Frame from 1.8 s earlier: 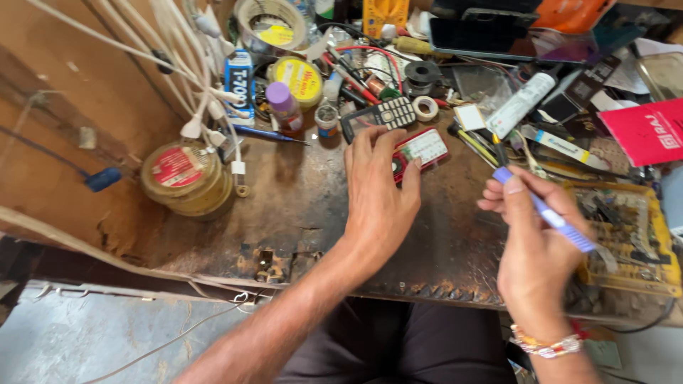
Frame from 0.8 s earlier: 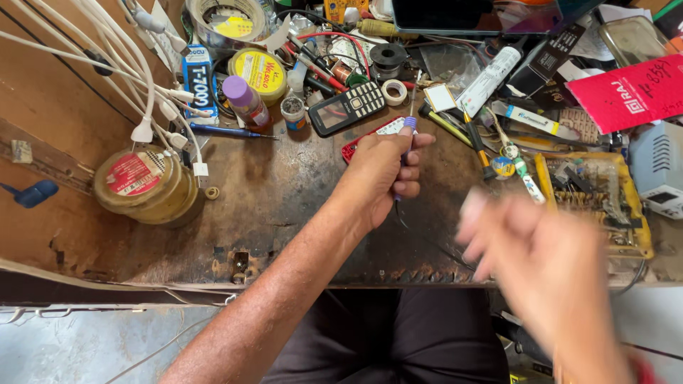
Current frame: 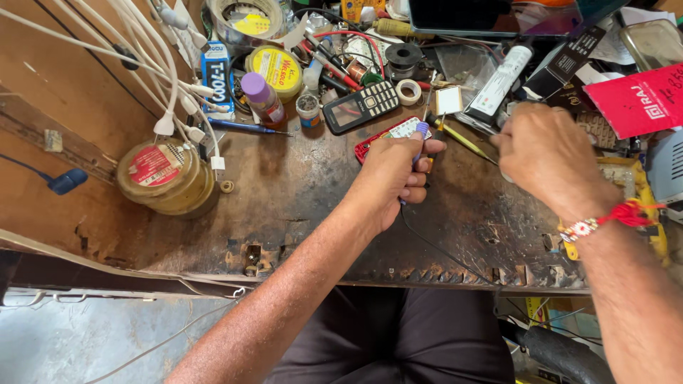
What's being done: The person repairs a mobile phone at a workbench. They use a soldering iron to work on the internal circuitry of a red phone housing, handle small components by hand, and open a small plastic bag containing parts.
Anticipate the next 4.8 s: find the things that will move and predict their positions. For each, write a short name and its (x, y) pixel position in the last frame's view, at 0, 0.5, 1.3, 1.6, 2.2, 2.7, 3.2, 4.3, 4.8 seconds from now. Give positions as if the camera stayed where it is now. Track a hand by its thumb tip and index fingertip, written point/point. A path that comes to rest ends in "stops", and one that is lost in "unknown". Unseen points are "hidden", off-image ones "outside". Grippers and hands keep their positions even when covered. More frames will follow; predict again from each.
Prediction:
purple soldering iron: (414, 158) (409, 154) (415, 179) (415, 183) (401, 193) stops
flat metal blade tool: hidden (494, 146) (558, 109) (521, 87) (462, 134) (471, 142) (480, 139) (468, 146) (466, 145)
black and gold screwdriver: (455, 154) (439, 161) (505, 172) (505, 172) hidden hidden hidden hidden hidden
left hand: (418, 139)/(437, 149) (415, 140)/(435, 146) (426, 156)/(435, 172) (436, 169)/(433, 192) (412, 170)/(428, 196) (411, 171)/(431, 192) (414, 170)/(423, 195) (419, 175)/(419, 189) (409, 164)/(426, 190)
right hand: (500, 139)/(509, 143) (501, 142)/(502, 136) (579, 100)/(577, 101) (536, 99)/(521, 89) (471, 152)/(465, 132) (476, 152)/(474, 135) (481, 145)/(482, 134) (476, 158)/(476, 143) (470, 152)/(472, 140)

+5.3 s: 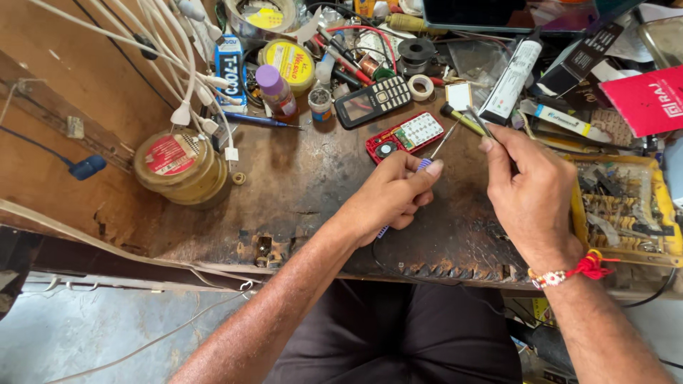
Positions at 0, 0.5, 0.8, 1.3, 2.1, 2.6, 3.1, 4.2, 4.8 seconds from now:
flat metal blade tool: (488, 134) (481, 134) (483, 132) (484, 133) (476, 144) (487, 135) (494, 132) (490, 151) (506, 149)
left hand: (435, 163)/(424, 178) (429, 160)/(440, 188) (427, 160)/(442, 189) (428, 159)/(446, 186) (432, 163)/(431, 181) (424, 157)/(440, 185) (423, 158)/(445, 182) (439, 178)/(423, 170) (437, 173)/(423, 182)

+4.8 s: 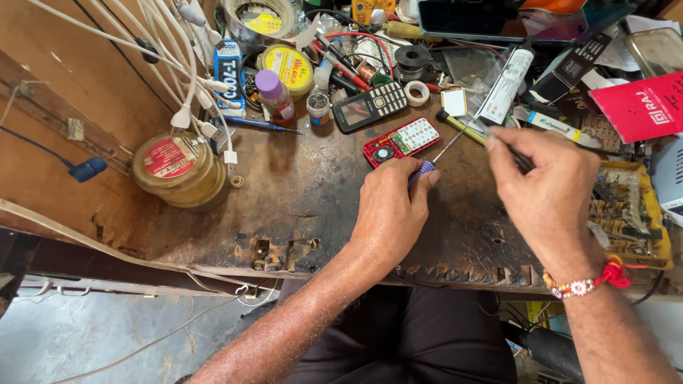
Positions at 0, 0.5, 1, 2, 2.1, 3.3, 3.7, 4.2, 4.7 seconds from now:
purple soldering iron: (411, 182) (411, 185) (415, 181) (446, 171) (447, 162) (486, 179) (476, 188) (468, 194) (461, 193)
opened red phone: (401, 142) (401, 142) (401, 142) (401, 142) (400, 143) (385, 165) (378, 162) (374, 161) (372, 161)
flat metal blade tool: (505, 146) (503, 146) (490, 150) (518, 156) stops
left hand: (433, 172)/(420, 180) (436, 177)/(421, 173) (442, 170)/(428, 171) (443, 132)/(444, 150) (438, 123)/(440, 140) (392, 179)/(379, 141) (384, 174)/(372, 130) stops
right hand: (494, 141)/(497, 128) (492, 141)/(496, 132) (489, 149)/(498, 138) (548, 163)/(554, 158) (529, 197)/(534, 199) (462, 169)/(459, 158) (456, 175)/(445, 161) (441, 183)/(438, 172) (434, 183)/(432, 171)

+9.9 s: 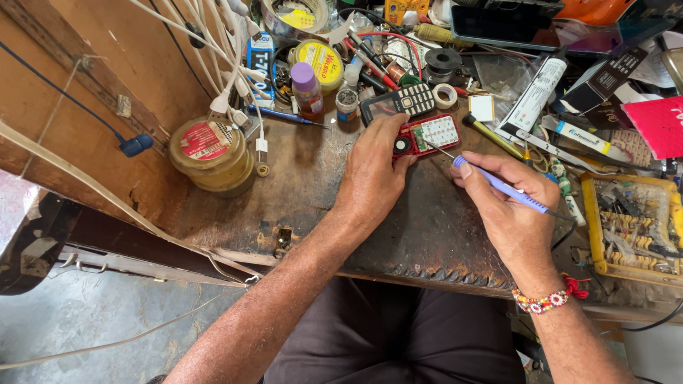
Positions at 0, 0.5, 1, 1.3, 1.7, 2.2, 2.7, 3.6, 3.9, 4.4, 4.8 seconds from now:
purple soldering iron: (494, 181) (491, 183) (491, 182) (491, 182) (491, 180) (493, 177) (489, 176) (487, 174) stops

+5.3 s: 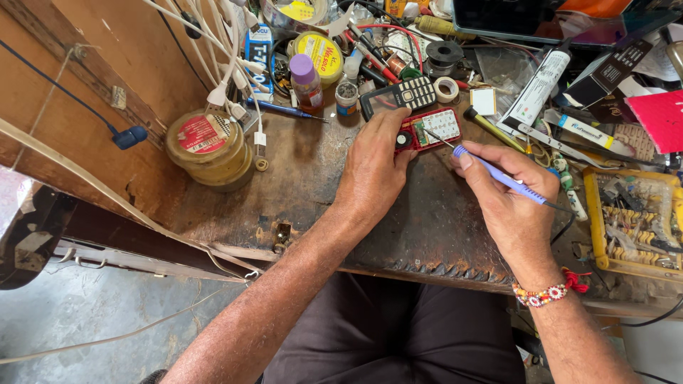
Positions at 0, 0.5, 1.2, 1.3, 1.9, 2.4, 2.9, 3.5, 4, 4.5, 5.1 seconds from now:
purple soldering iron: (493, 172) (491, 172) (491, 172) (491, 173) (494, 174) (510, 174) (500, 180) (502, 180) (501, 178) (501, 179) (529, 174)
right hand: (465, 160)/(464, 146) (461, 161)/(462, 147) (463, 161)/(462, 149) (463, 162)/(462, 148) (467, 161)/(466, 148) (483, 157)/(479, 147) (468, 165)/(470, 156) (470, 164)/(472, 154) (470, 163)/(470, 154) (471, 164)/(472, 155) (506, 150)/(503, 139)

